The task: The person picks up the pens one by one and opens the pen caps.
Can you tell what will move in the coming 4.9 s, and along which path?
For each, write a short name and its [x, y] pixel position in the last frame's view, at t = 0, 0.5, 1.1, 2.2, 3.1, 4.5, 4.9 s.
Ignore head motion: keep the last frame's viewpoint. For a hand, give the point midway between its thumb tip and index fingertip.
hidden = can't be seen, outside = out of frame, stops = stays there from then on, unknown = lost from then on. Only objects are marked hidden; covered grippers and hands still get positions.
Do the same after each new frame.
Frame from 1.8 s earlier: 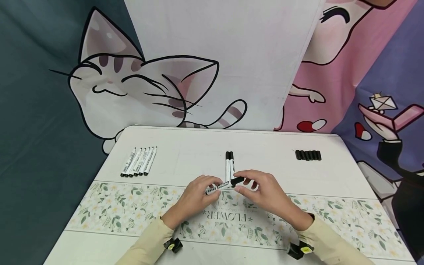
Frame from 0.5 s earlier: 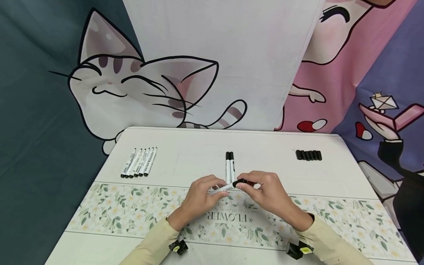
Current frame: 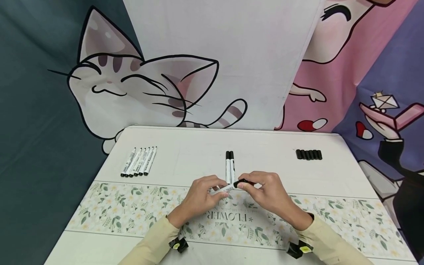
white marker pen: [223, 189] [223, 190] [223, 186] [174, 154] [127, 148] [126, 159] [126, 159]
black pen cap: [240, 182] [240, 183] [241, 179] [261, 164] [272, 159] [307, 148] [315, 145]
left hand: [228, 192] [230, 192] [226, 189] [173, 157] [124, 149] [122, 157] [123, 157]
right hand: [237, 185] [237, 186] [239, 183] [262, 167] [274, 162] [310, 150] [317, 146]

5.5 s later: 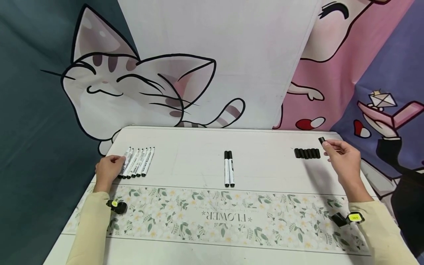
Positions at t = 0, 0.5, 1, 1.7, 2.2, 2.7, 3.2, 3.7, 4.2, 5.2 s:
black pen cap: [323, 141] [329, 142] [328, 149] [323, 153] stops
white marker pen: [227, 172] [227, 172] [227, 172] [227, 172] [227, 172] [227, 172] [227, 172] [227, 171] [226, 171] [217, 167]
left hand: [119, 157] [130, 148] [161, 156] [184, 170] [201, 165] [215, 159] [224, 164] [228, 167] [226, 168] [216, 170]
right hand: [326, 142] [333, 142] [332, 150] [327, 152] [331, 151] [314, 143] [283, 154] [259, 168] [247, 173] [246, 165]

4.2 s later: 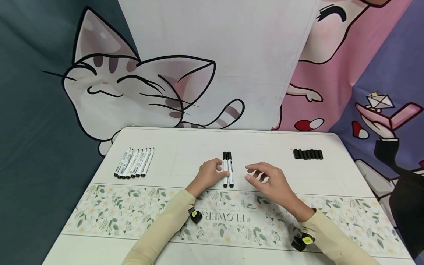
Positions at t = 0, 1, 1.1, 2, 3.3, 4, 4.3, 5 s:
white marker pen: [225, 172] [217, 167] [217, 165] [214, 180] [216, 186] [215, 188] [215, 188] [200, 174]
black pen cap: [225, 155] [223, 152] [224, 151] [232, 171] [234, 178] [236, 179] [236, 177] [249, 169]
left hand: [226, 168] [215, 171] [215, 169] [215, 182] [221, 188] [221, 189] [220, 189] [200, 179]
right hand: [246, 174] [245, 166] [245, 164] [235, 171] [232, 181] [234, 182] [233, 181] [250, 172]

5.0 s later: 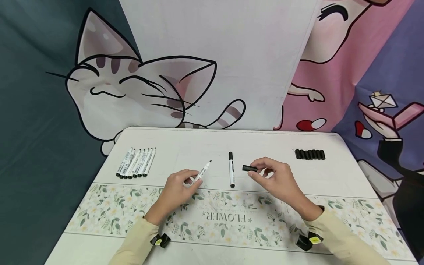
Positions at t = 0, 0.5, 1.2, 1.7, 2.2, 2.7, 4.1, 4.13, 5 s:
white marker pen: [201, 174] [174, 159] [134, 150] [122, 152] [123, 157] [122, 157] [120, 161] stops
black pen cap: [250, 169] [260, 164] [279, 154] [293, 151] [310, 148] [320, 146] [331, 150] [330, 150] [326, 154]
left hand: [201, 179] [173, 164] [130, 154] [117, 155] [118, 158] [117, 160] [164, 162] [165, 162] [190, 179]
right hand: [250, 172] [262, 167] [283, 154] [297, 152] [314, 149] [326, 147] [335, 151] [335, 151] [333, 154]

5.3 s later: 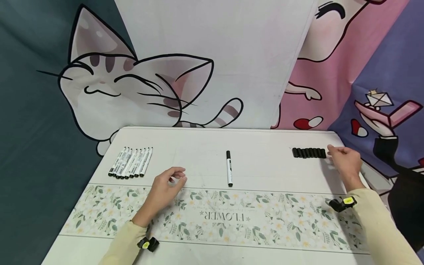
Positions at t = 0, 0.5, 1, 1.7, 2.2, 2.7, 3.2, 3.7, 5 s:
white marker pen: [229, 172] [229, 172] [229, 172] [230, 171] [229, 170] [226, 170] [220, 165] [212, 173] [216, 183]
black pen cap: [228, 155] [228, 155] [228, 155] [228, 155] [228, 155] [232, 155] [230, 151] [230, 161] [236, 177]
left hand: [185, 176] [202, 167] [217, 167] [230, 169] [229, 170] [226, 169] [220, 168] [215, 174] [220, 186]
right hand: [330, 148] [305, 140] [274, 156] [251, 175] [249, 175] [253, 172] [254, 168] [250, 161] [235, 179]

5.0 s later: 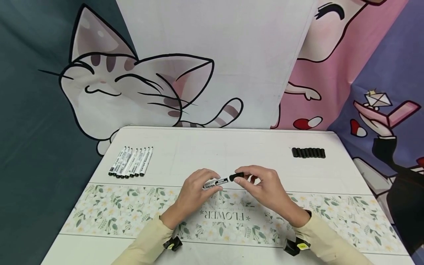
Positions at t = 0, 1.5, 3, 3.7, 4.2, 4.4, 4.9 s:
white marker pen: [217, 183] [218, 190] [220, 192] [218, 192] [215, 184] [211, 181] [196, 172]
black pen cap: [237, 176] [236, 183] [237, 186] [238, 187] [245, 176] [248, 173] [258, 169]
left hand: [220, 185] [223, 194] [224, 196] [222, 194] [213, 189] [208, 186] [194, 179]
right hand: [235, 178] [234, 187] [234, 190] [235, 188] [244, 180] [248, 177] [259, 172]

